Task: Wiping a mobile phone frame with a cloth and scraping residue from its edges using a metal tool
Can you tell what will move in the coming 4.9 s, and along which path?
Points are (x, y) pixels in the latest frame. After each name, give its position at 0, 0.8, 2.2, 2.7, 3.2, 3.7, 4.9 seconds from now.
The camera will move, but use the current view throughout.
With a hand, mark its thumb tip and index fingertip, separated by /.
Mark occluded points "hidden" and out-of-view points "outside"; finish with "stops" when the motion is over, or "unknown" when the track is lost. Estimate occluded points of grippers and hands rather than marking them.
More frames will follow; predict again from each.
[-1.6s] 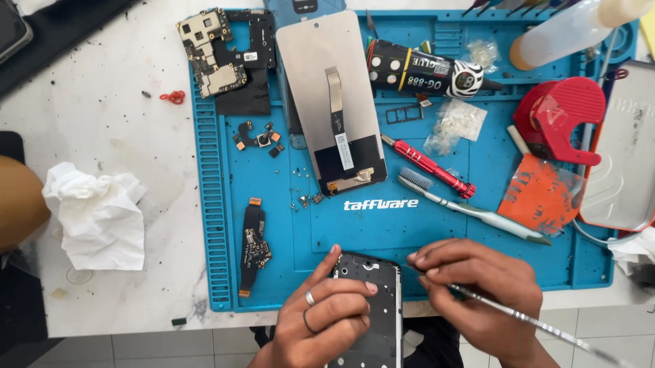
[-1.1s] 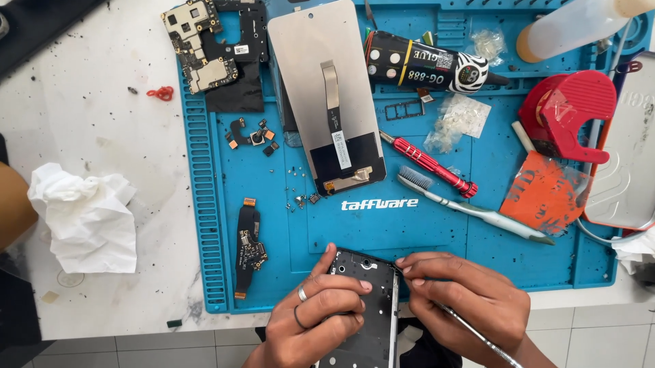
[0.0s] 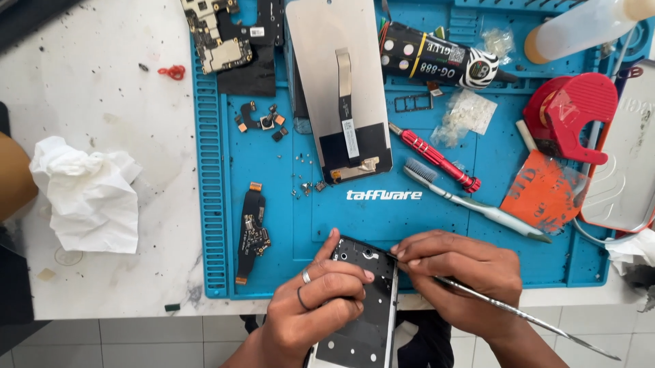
black phone frame: (360, 317) (360, 309) (362, 302) (377, 309) (377, 315) (361, 317) (356, 313)
thin metal scraping tool: (501, 306) (475, 316) (494, 303) (478, 318) (496, 316) (522, 301) (484, 326)
left hand: (364, 305)/(356, 320) (363, 300)/(350, 319) (364, 299)/(353, 319) (376, 310)/(354, 334) (376, 310)/(360, 336) (367, 299)/(359, 310) (365, 292)/(351, 309)
right hand: (400, 270)/(411, 278) (403, 277)/(415, 283) (402, 267)/(416, 277) (400, 277)/(416, 289) (406, 278)/(423, 285) (413, 266)/(427, 274) (399, 273)/(416, 284)

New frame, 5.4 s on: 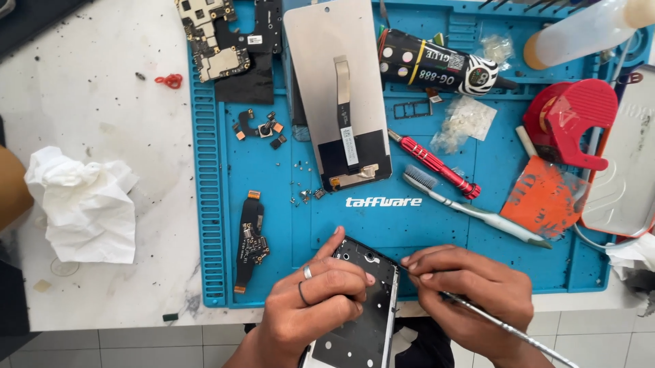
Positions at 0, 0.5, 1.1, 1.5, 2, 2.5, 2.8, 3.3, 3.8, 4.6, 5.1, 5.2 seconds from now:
black phone frame: (357, 320) (357, 317) (354, 317) (349, 312) (347, 316) (348, 319) (346, 318) (345, 310) (344, 310) (341, 309) (346, 313) (345, 313)
thin metal scraping tool: (504, 325) (488, 326) (486, 325) (494, 308) (504, 315) (527, 308) (493, 323) (479, 315) (474, 316) (468, 321) (490, 315) (485, 318)
left hand: (365, 301)/(353, 317) (364, 298)/(348, 317) (357, 310)/(353, 314) (351, 307)/(350, 303) (354, 306)/(348, 306) (351, 310)/(352, 305) (353, 318)/(351, 307) (347, 323)/(350, 307) (348, 309)/(349, 307) (342, 330)/(348, 309) (348, 304)/(348, 306) (351, 304)/(348, 306)
right hand: (406, 280)/(424, 289) (399, 275)/(413, 286) (399, 279)/(413, 288) (397, 273)/(410, 284) (405, 280)/(416, 289) (407, 271)/(427, 282) (398, 281)/(416, 288) (398, 275)/(416, 287) (385, 274)/(403, 281) (396, 275)/(410, 286) (393, 271)/(413, 282) (397, 275)/(415, 283)

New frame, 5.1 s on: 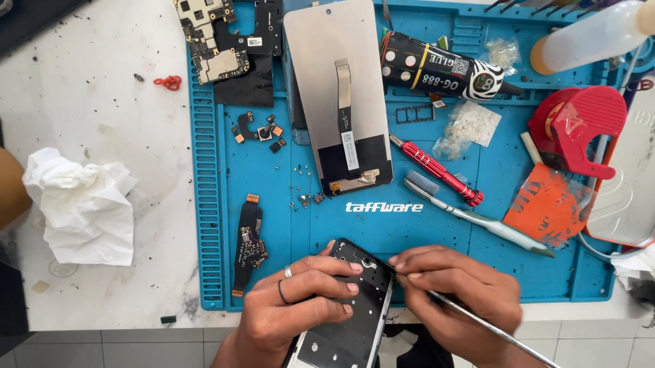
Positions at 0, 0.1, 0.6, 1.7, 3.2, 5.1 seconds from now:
black phone frame: (345, 321) (343, 321) (340, 316) (381, 358) (394, 354) (372, 343)
thin metal scraping tool: (491, 327) (487, 329) (469, 329) (450, 299) (471, 295) (449, 323)
left hand: (346, 312)/(346, 313) (349, 311)/(346, 314) (348, 312)/(345, 312) (353, 305)/(281, 353) outside/(385, 361) (304, 328)/(299, 259)
right hand: (393, 279)/(414, 290) (398, 282)/(416, 291) (385, 281)/(397, 285) (407, 302)/(396, 292) (466, 311)/(426, 291) (423, 345)/(401, 307)

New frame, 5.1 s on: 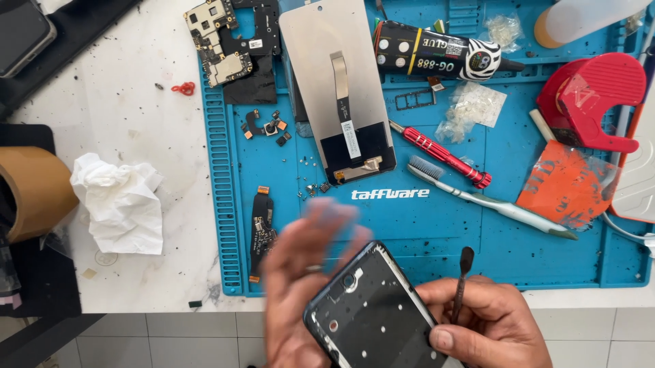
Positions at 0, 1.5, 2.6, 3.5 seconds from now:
black phone frame: (381, 325) (356, 287) (362, 298) (364, 302)
thin metal scraping tool: (457, 305) (445, 320) (448, 326) (444, 317)
left hand: (307, 303)/(299, 239) (312, 322)/(366, 223) (325, 322)/(377, 238) (325, 308)/(389, 237)
right hand: (431, 326)/(410, 291) (431, 339)/(419, 289) (443, 346)/(422, 300) (427, 336)/(418, 300)

